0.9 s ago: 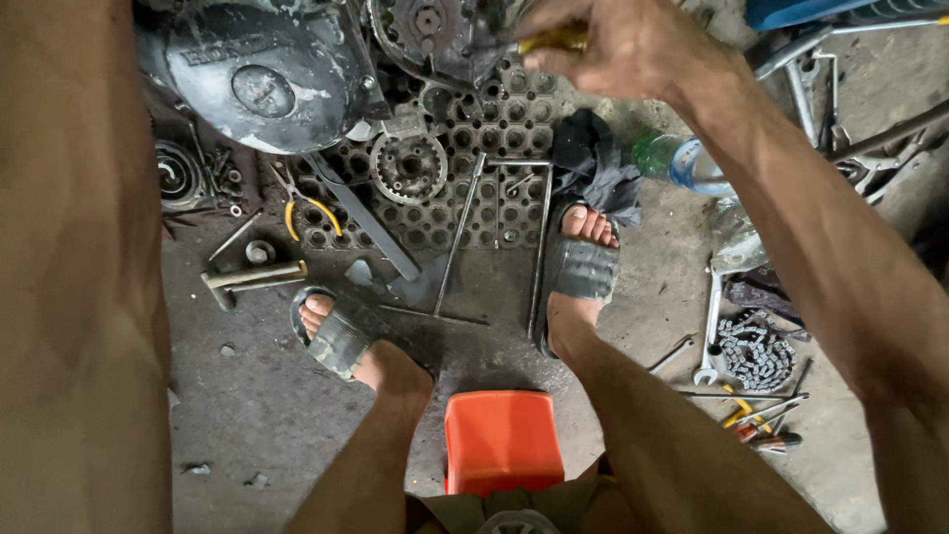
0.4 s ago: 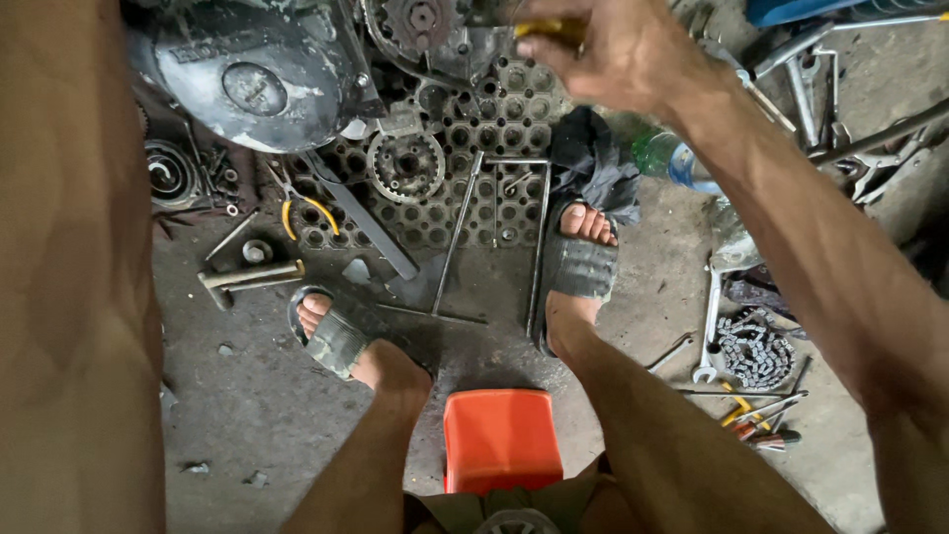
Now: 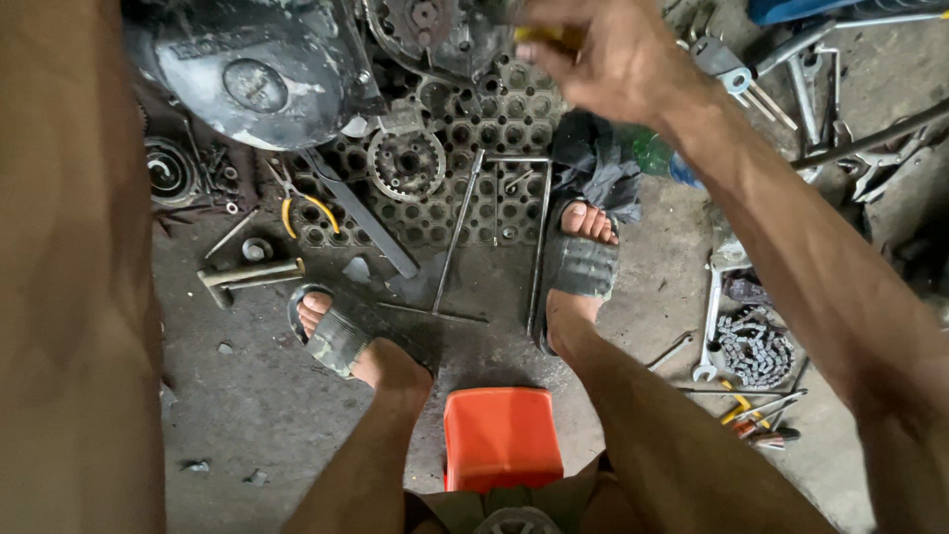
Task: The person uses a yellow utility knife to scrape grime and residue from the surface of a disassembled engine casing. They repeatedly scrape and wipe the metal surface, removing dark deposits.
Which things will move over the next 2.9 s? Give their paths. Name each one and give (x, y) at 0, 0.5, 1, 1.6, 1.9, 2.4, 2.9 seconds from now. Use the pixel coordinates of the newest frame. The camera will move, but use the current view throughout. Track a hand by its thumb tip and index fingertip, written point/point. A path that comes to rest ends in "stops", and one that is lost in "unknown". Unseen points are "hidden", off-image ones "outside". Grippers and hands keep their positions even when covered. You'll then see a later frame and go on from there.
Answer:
yellow utility knife: (540, 36) (537, 64) (513, 43) (503, 56) (509, 63) (504, 52) (507, 50)
left hand: (411, 353)/(376, 343) (401, 352)/(380, 348) (404, 350)/(370, 344) (412, 351)/(378, 339) (350, 330)/(337, 315) (359, 329)/(350, 322) (385, 332)/(336, 314)
right hand: (523, 61)/(505, 37) (525, 59)/(515, 67) (514, 63)/(490, 48) (507, 67)/(477, 43) (512, 82)/(488, 51) (506, 82)/(486, 61) (511, 85)/(489, 59)

